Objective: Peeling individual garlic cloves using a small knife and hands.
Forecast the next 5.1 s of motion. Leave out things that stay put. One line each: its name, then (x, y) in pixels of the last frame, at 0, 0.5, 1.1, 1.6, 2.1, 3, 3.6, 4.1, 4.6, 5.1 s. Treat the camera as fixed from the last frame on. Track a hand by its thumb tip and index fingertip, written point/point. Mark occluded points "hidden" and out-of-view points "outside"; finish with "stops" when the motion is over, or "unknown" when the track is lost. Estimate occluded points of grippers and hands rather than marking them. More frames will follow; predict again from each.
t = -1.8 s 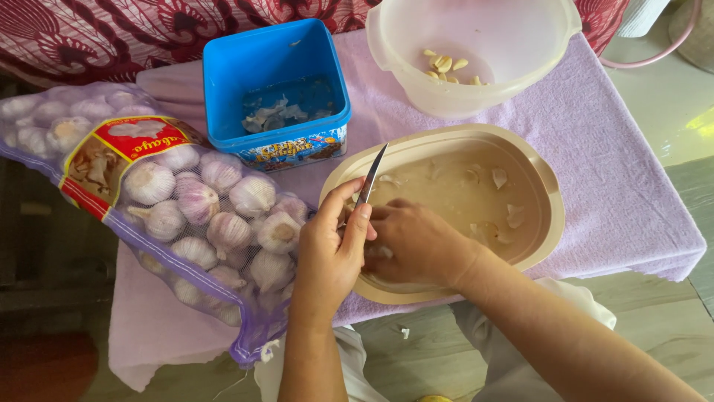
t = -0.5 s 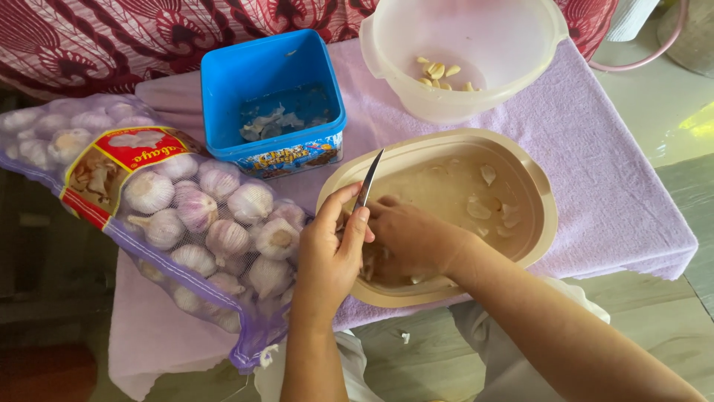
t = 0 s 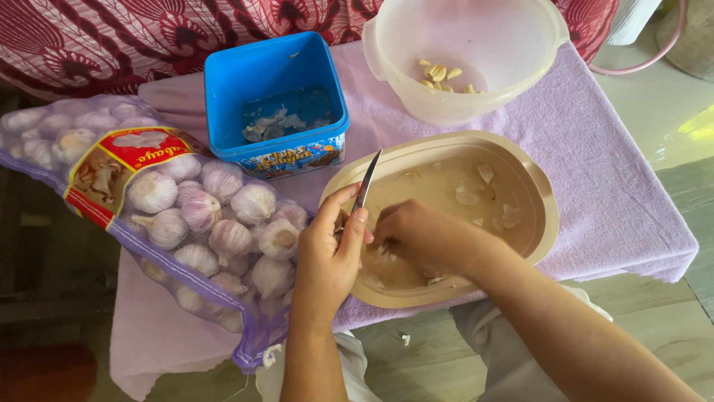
small knife with green handle: (358, 205) (361, 208) (363, 206) (359, 206) (331, 191) (329, 194) (347, 198) (354, 201) stops
clump of wet garlic skins: (386, 248) (449, 174) (436, 175) (422, 163) (386, 105) (281, 117) stops
small bunch of white garlic skins: hidden hidden hidden hidden hidden hidden (465, 181) (461, 255) (449, 199) (418, 202)
left hand: (359, 213)/(360, 188) (363, 213)/(364, 190) (363, 214)/(364, 191) (358, 212)/(361, 189) (331, 198)/(330, 170) (329, 201)/(327, 171) (348, 203)/(346, 175) (354, 206)/(354, 180) (358, 208)/(358, 183) (357, 209)/(359, 184)
right hand: (388, 249)/(383, 251) (442, 189)/(437, 171) (432, 185)/(432, 170) (422, 176)/(414, 162) (376, 121)/(384, 103) (351, 94)/(347, 83) (461, 178)/(458, 179) (458, 259)/(460, 240) (461, 196)/(449, 185) (412, 200)/(406, 199)

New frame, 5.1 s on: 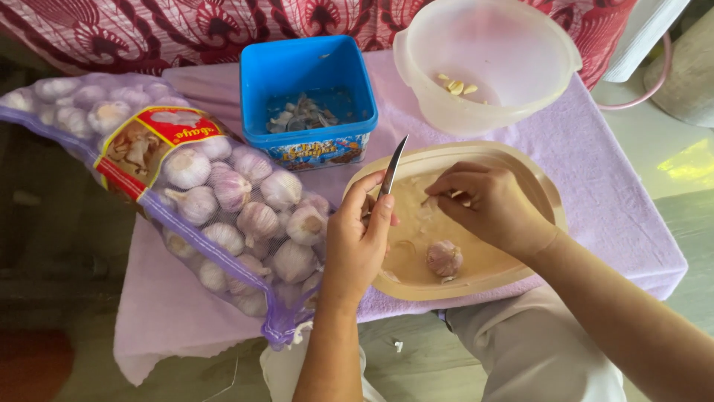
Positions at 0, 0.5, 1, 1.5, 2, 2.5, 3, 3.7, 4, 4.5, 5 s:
small knife with green handle: (384, 193) (356, 182) (343, 178) (349, 180) (366, 184) (405, 202) (425, 212) (431, 204) (425, 209) (434, 201) (425, 208)
purple-white garlic bulb: (444, 258) (444, 258) (444, 258) (444, 258) (444, 256) (442, 168) (461, 164) (457, 161) (451, 172) (455, 164) (455, 162)
small bunch of white garlic skins: (435, 202) (354, 91) (330, 105) (337, 91) stops
left hand: (387, 199)/(389, 176) (359, 188)/(351, 160) (345, 187)/(336, 157) (352, 187)/(342, 157) (367, 190)/(357, 157) (409, 209)/(415, 171) (423, 224)/(433, 195) (434, 212)/(438, 183) (421, 223)/(428, 189) (436, 207)/(441, 180) (426, 218)/(439, 182)
right hand: (435, 196)/(429, 195) (363, 63)/(365, 49) (338, 99)/(315, 82) (336, 91)/(322, 73) (457, 270)/(437, 244) (441, 188)/(438, 144) (457, 185)/(456, 145) (453, 182)/(461, 141) (445, 189)/(448, 154) (455, 178)/(456, 145) (454, 181)/(457, 141)

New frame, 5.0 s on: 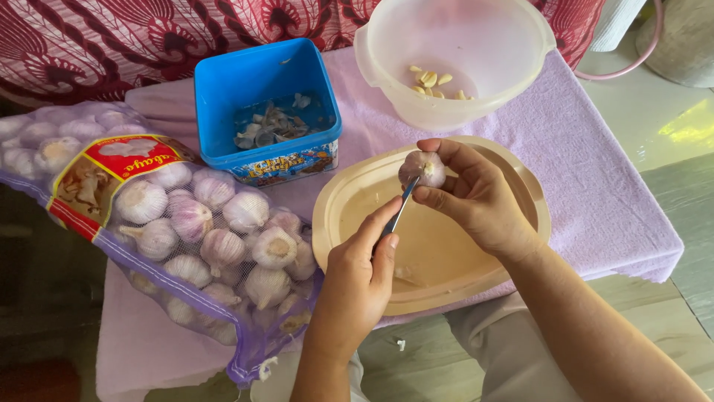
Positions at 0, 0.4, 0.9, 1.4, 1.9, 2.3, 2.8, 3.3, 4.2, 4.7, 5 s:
small knife with green handle: (389, 227) (396, 227) (392, 229) (392, 226) (393, 221) (393, 222) (388, 216) (330, 203) (387, 221) (388, 222) (395, 222)
purple-white garlic bulb: (423, 171) (420, 178) (419, 176) (415, 183) (405, 198) (415, 203) (412, 197) (405, 215) (419, 176) (426, 169) (427, 173)
left hand: (391, 238)/(402, 197) (397, 235)/(400, 188) (396, 241)/(398, 190) (395, 236)/(393, 184) (394, 232)/(388, 180) (391, 233)/(404, 192) (388, 225)/(393, 186) (332, 211)/(327, 168) (388, 233)/(393, 190) (388, 233)/(392, 188) (395, 229)/(403, 188)
right hand: (420, 193)/(421, 148) (419, 199)/(418, 160) (416, 196)/(418, 155) (411, 206)/(412, 165) (401, 221)/(393, 181) (407, 217)/(390, 184) (404, 215)/(400, 176) (403, 231)/(400, 189) (429, 181)/(410, 150) (422, 181)/(420, 147) (419, 189)/(426, 158)

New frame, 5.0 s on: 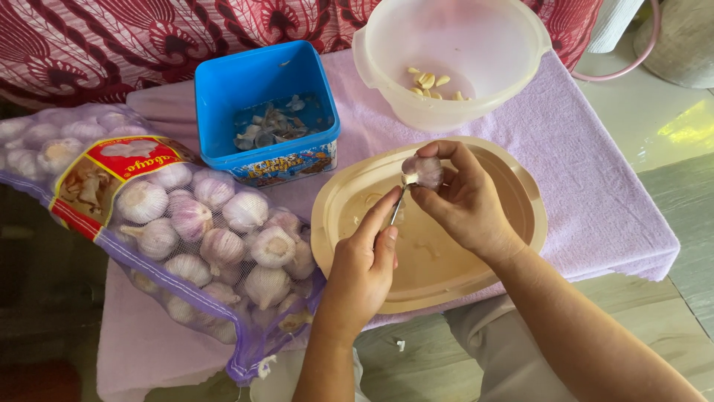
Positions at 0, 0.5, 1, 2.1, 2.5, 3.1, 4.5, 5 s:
small knife with green handle: (392, 222) (393, 225) (390, 219) (355, 210) (352, 200) (368, 208) (393, 219) (391, 215)
purple-white garlic bulb: (423, 173) (418, 187) (414, 189) (406, 201) (409, 198) (420, 179) (416, 191) (414, 191)
left hand: (392, 229)/(400, 189) (390, 241)/(398, 189) (390, 232)/(390, 184) (355, 214)/(355, 177) (349, 209)/(347, 168) (365, 212)/(371, 177) (396, 230)/(393, 180) (386, 220)/(396, 179)
right hand: (416, 189)/(422, 159) (414, 204)/(410, 171) (410, 201)/(399, 171) (403, 227)/(397, 183) (426, 208)/(395, 170) (438, 184)/(411, 149) (406, 209)/(411, 179) (401, 211)/(406, 172)

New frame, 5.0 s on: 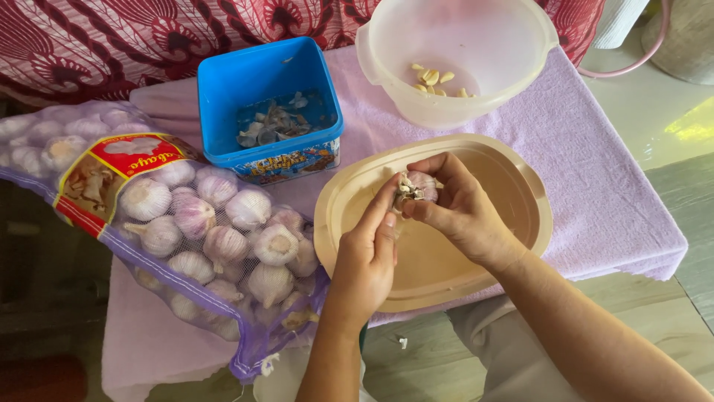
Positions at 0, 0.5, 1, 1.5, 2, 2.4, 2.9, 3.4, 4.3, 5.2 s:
small knife with green handle: (396, 213) (394, 222) (402, 226) (400, 232) (394, 229) (387, 224) (360, 214) (333, 203) (366, 213) (371, 240)
purple-white garlic bulb: (418, 190) (420, 188) (423, 194) (424, 196) (418, 200) (412, 202) (391, 212) (391, 206) (423, 190) (402, 217)
pinkish papery garlic peel: hidden hidden hidden hidden hidden hidden (362, 194) (353, 187) (392, 199) (462, 188)
left hand: (391, 218)/(401, 178) (397, 234)/(394, 176) (401, 238)/(405, 187) (405, 244)/(407, 187) (388, 233)/(401, 186) (383, 225)/(394, 182) (350, 218)/(352, 175) (333, 213)/(332, 172) (363, 221)/(356, 178) (412, 235)/(384, 193)
right hand: (405, 210)/(411, 170) (413, 206)/(402, 168) (418, 210)/(398, 167) (423, 211)/(401, 160) (399, 216)/(399, 170) (398, 218)/(394, 173) (392, 242)/(390, 180) (406, 222)/(396, 178) (421, 176)/(414, 166) (387, 243)/(386, 198)

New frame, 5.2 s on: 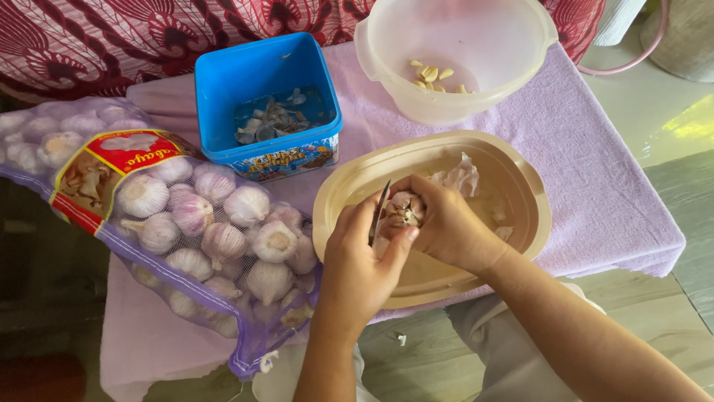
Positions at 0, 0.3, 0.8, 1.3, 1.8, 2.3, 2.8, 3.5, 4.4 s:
small knife with green handle: (371, 234) (363, 234) (362, 230) (366, 231) (358, 232) (330, 228) (327, 227) (323, 228) (316, 228)
purple-white garlic bulb: (403, 212) (394, 217) (388, 215) (390, 217) (375, 203) (351, 201) (349, 199) (346, 200) (338, 200)
pinkish papery garlic peel: (457, 178) (457, 178) (457, 178) (457, 178) (457, 178) (459, 188) (457, 189) (466, 238) (398, 214)
left hand: (413, 230)/(385, 188) (387, 214)/(378, 198) (406, 228)/(372, 197) (409, 229)/(379, 202) (379, 199)/(376, 206) (353, 204)/(348, 200) (352, 202)/(346, 194) (345, 204)/(340, 195) (337, 203)/(331, 191)
right hand: (387, 238)/(387, 193) (388, 239)/(380, 197) (401, 228)/(403, 220) (407, 230)/(415, 240) (410, 221)/(409, 221) (456, 192)/(463, 175) (460, 196)/(456, 189) (478, 249)/(471, 240) (400, 217)/(398, 213)

